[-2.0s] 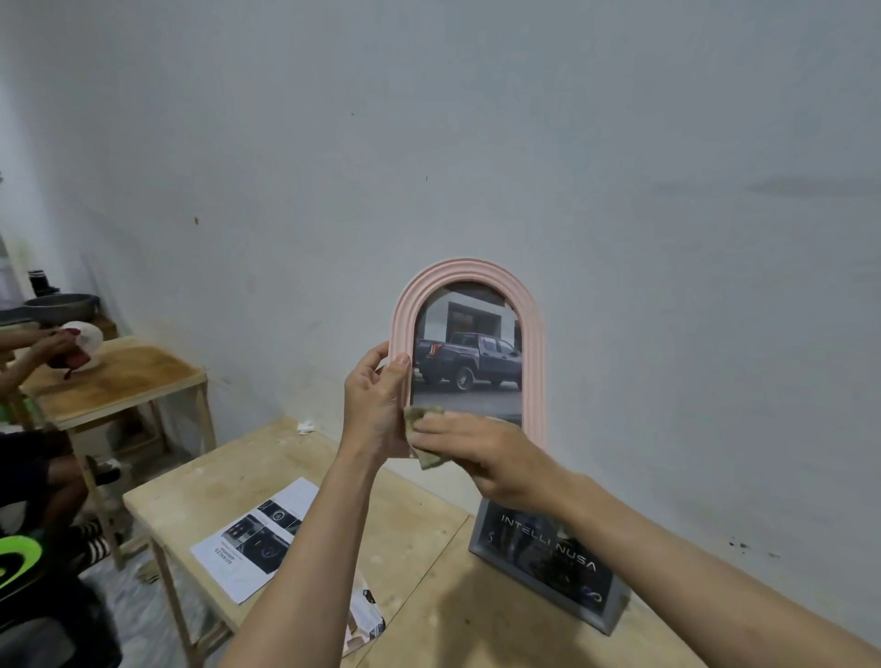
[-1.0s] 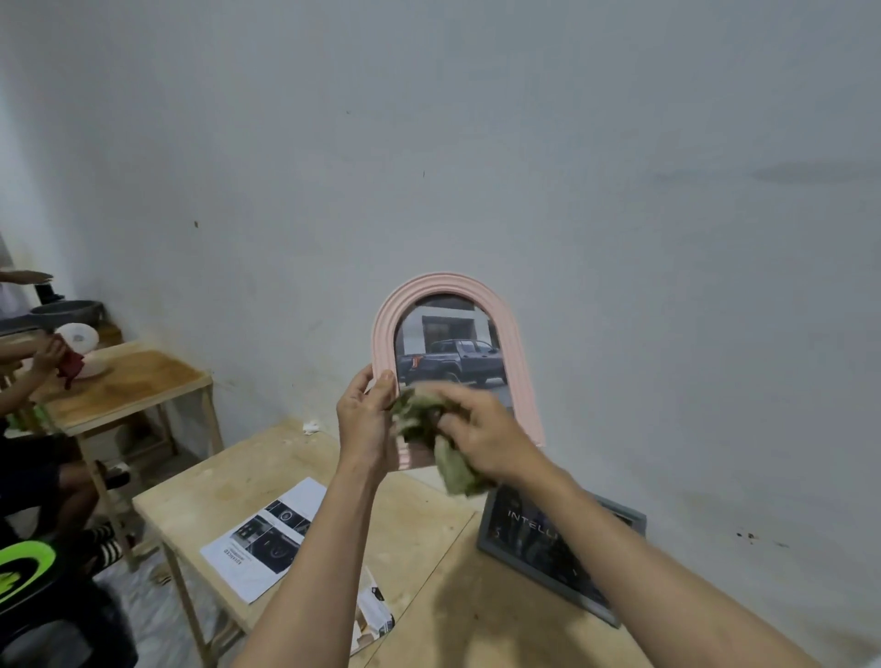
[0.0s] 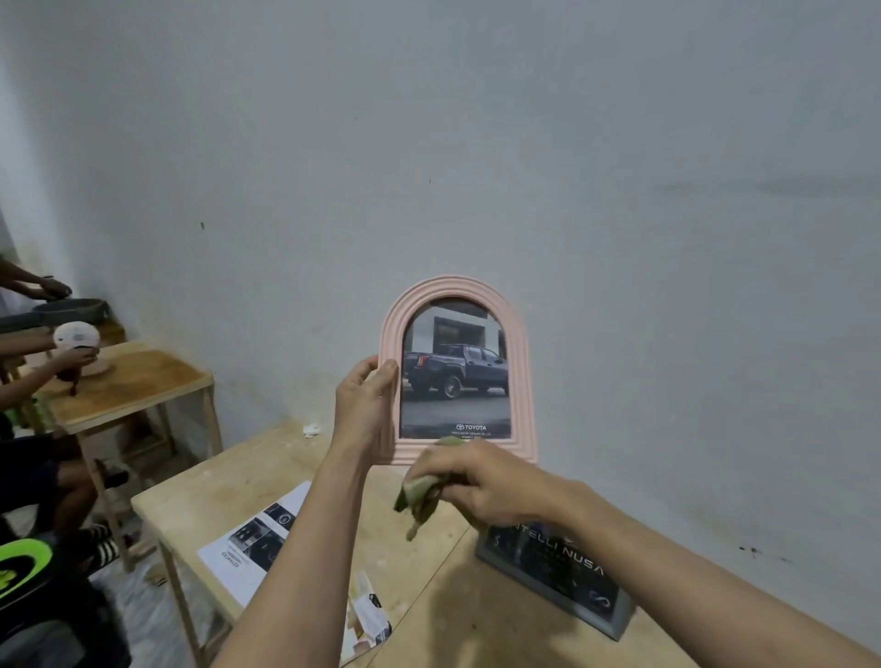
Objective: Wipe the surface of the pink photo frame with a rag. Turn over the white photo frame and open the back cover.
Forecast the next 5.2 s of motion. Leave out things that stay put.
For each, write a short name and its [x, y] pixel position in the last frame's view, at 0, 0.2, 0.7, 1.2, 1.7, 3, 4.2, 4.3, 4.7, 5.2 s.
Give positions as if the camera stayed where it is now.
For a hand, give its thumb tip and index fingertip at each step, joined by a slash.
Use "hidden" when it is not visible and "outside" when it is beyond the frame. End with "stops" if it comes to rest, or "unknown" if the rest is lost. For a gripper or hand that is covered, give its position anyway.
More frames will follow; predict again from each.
pink arched photo frame: [457, 372] [452, 367] [438, 374] [423, 398] [361, 439] [409, 471] [727, 620] [727, 618] [719, 627] [721, 613]
green checked rag: [425, 492] [495, 335] [490, 425] [409, 481] [412, 458] hidden [436, 504] stops
left hand: [394, 362]/[401, 364] [386, 361]/[394, 359] [374, 372]/[382, 370] [370, 405]/[374, 402] [323, 430]/[324, 431] [368, 455]/[370, 455] [670, 581]/[670, 576] [671, 581]/[671, 578] [669, 589]/[667, 584] [695, 595]/[684, 586]
right hand: [438, 490]/[404, 482] [507, 334]/[477, 304] [488, 454]/[458, 422] [406, 468]/[388, 449] [418, 453]/[410, 441] [442, 467]/[441, 464] [795, 655]/[787, 653] [797, 652]/[790, 657] [791, 661]/outside outside/[818, 667]

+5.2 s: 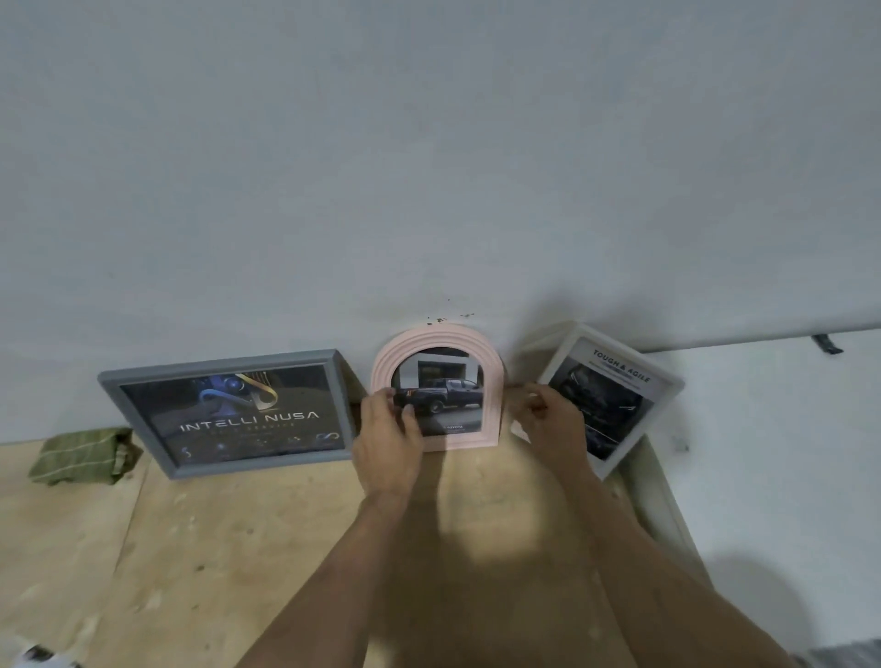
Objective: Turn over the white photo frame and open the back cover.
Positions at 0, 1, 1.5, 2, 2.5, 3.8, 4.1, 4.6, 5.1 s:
white photo frame: [603, 399] [614, 437] [442, 527] [334, 628] outside [324, 659] [331, 651] [334, 638] [337, 634]
brown back cover with stand: hidden hidden [447, 529] [320, 649] outside outside outside outside outside
dark car brochure cutout: [603, 399] [613, 436] hidden hidden hidden hidden hidden hidden hidden
left hand: [406, 404]/[395, 396] [573, 390]/[583, 406] [398, 553]/[404, 548] outside outside outside outside outside outside
right hand: [517, 407]/[516, 396] [684, 441]/[684, 429] [488, 606]/[501, 571] outside outside outside outside outside outside

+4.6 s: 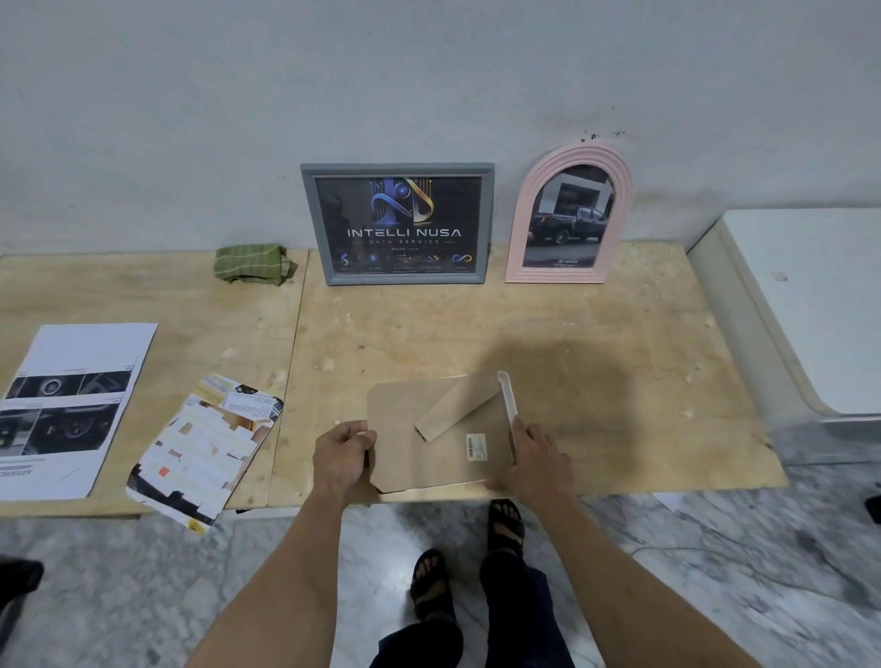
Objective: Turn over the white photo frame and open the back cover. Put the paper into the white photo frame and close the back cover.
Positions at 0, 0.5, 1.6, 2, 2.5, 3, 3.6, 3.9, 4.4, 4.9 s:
white photo frame: [449, 432] [449, 433] [453, 427] [400, 428] [400, 428] [400, 428] [443, 433] stops
brown back cover with stand: [439, 432] [438, 434] [418, 431] [480, 438] [650, 433] [681, 425] [648, 424] stops
dark car brochure cutout: hidden hidden [400, 430] [400, 430] [400, 430] [400, 430] [445, 433] [450, 433] [451, 432] [444, 410]
left hand: [372, 440]/[374, 434] [377, 437]/[373, 431] [353, 436]/[354, 427] [410, 428]/[411, 418] [553, 420]/[555, 407] [586, 422]/[583, 412] [415, 427]/[405, 423] [424, 437]/[386, 397] [418, 429]/[389, 398] [406, 403]/[403, 393]
right hand: [483, 479]/[519, 414] [484, 480]/[509, 420] [498, 468]/[512, 427] [559, 426]/[549, 418] [707, 438]/[691, 431] [728, 437]/[716, 431] [538, 428]/[528, 411] [520, 438]/[510, 414] [518, 440]/[508, 408] [515, 411]/[518, 408]

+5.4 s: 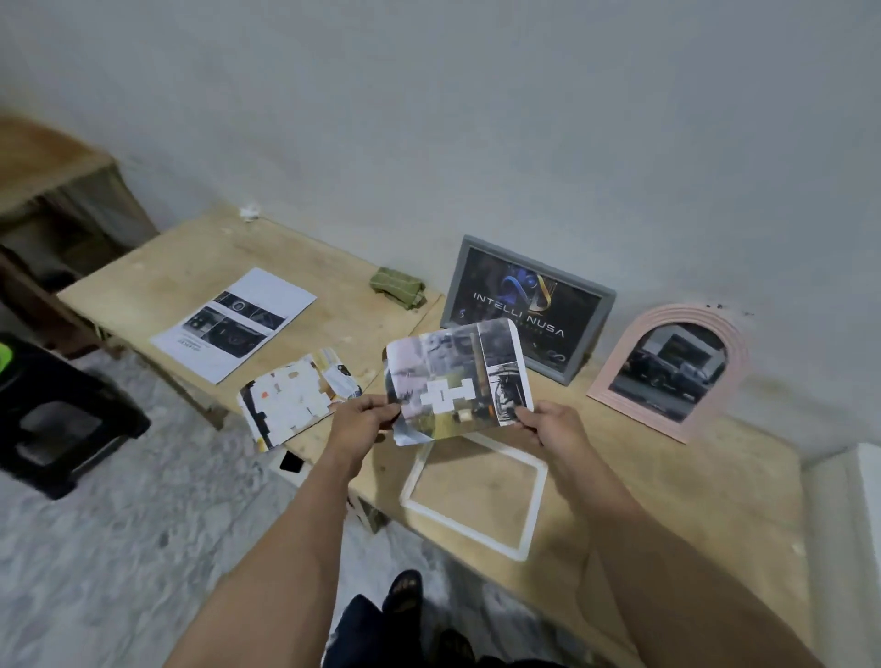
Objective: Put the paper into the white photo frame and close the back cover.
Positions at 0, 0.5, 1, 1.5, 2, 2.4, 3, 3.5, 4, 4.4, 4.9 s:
white photo frame: [475, 489] [475, 489] [475, 489] [475, 489] [475, 489] [475, 489] [475, 489] [475, 489] [475, 489] [471, 495] [460, 480]
dark car brochure cutout: [457, 381] [335, 364] [267, 351] [238, 337] [218, 339] stops
paper with white patched back: [296, 398] [296, 398] [296, 398] [296, 398] [296, 398] [281, 393] [327, 386] [464, 465] [469, 455] [464, 453] [468, 447]
left hand: [396, 411]/[394, 411] [274, 404]/[272, 407] [207, 386]/[203, 386] [197, 363]/[197, 368] [200, 385]/[198, 387] [232, 419]/[232, 420] [273, 409]/[276, 406] [405, 457]/[406, 454] [412, 443]/[422, 447] [432, 441]/[441, 435] [470, 436]/[473, 433]
right hand: [516, 412]/[514, 421] [380, 359]/[386, 367] [308, 334]/[314, 342] [276, 310]/[287, 314] [297, 319]/[299, 324] [313, 358]/[314, 361] [384, 387]/[379, 389] [525, 491]/[519, 493] [523, 495]/[522, 490] [524, 489]/[522, 477] [550, 499]/[559, 488]

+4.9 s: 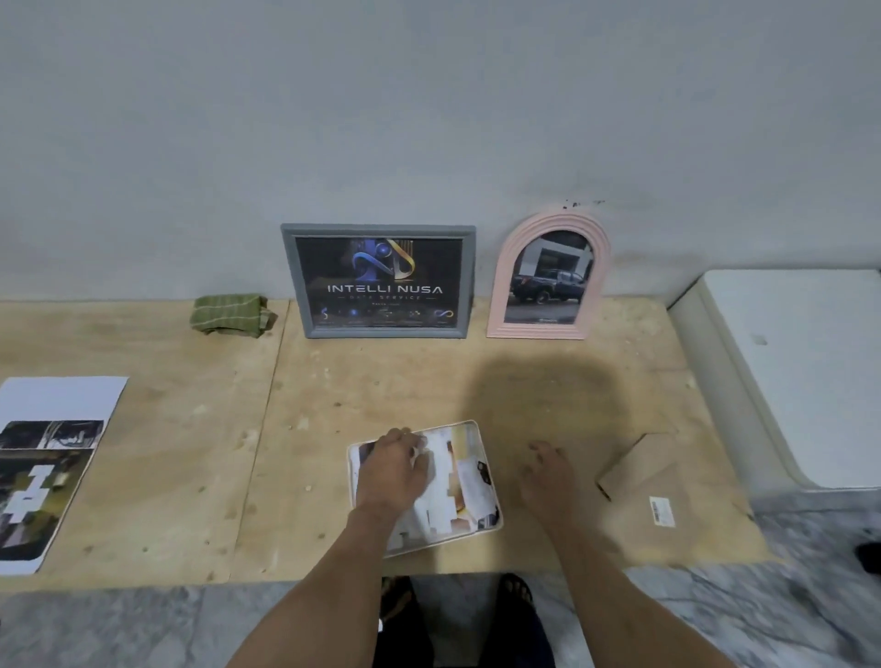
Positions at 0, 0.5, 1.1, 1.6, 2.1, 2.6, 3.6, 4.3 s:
white photo frame: [427, 489] [438, 494] [438, 494] [438, 494] [438, 494] [433, 494] [432, 451] [440, 437]
brown back cover with stand: [629, 496] [636, 496] [509, 462] [435, 484] [436, 493] [433, 495] [431, 451] [439, 437]
paper with white patched back: [432, 489] [507, 517] [507, 517] hidden hidden hidden hidden hidden
left hand: [420, 449]/[421, 443] [576, 479]/[562, 482] [433, 482]/[451, 483] [363, 499]/[367, 490] [368, 502]/[373, 498] [358, 509]/[368, 501] [366, 472]/[374, 464] [371, 416]/[379, 417]
right hand: [524, 469]/[526, 452] [703, 506]/[704, 508] [581, 474]/[580, 470] [506, 490]/[499, 479] [517, 506]/[508, 499] [516, 505]/[503, 498] [483, 475]/[487, 448] [500, 396]/[491, 403]

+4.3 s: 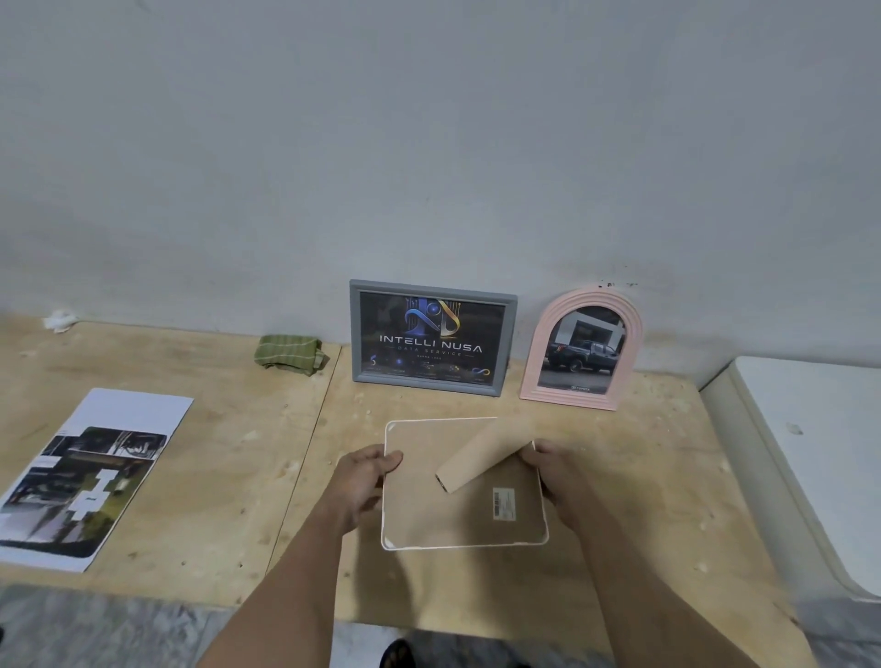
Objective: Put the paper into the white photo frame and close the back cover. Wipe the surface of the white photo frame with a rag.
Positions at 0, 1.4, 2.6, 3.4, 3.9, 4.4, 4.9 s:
green checked rag: [290, 353] [290, 353] [290, 353] [265, 339] [292, 363] [176, 292] [151, 399]
white photo frame: [461, 483] [472, 493] [178, 433] [184, 364] [169, 376] [155, 381] [44, 389]
brown back cover with stand: [461, 483] [477, 496] hidden hidden hidden hidden hidden
paper with white patched back: hidden hidden [148, 447] [176, 358] [162, 370] [125, 379] outside
left hand: [399, 456]/[407, 458] [381, 481]/[387, 474] [108, 474]/[132, 486] [142, 385]/[143, 396] [134, 392]/[124, 399] [89, 392]/[102, 384] outside
right hand: [521, 449]/[512, 455] [527, 421]/[519, 430] [247, 384]/[257, 438] [257, 309]/[262, 334] [276, 354]/[280, 356] [192, 290]/[142, 271] [144, 406]/[78, 399]

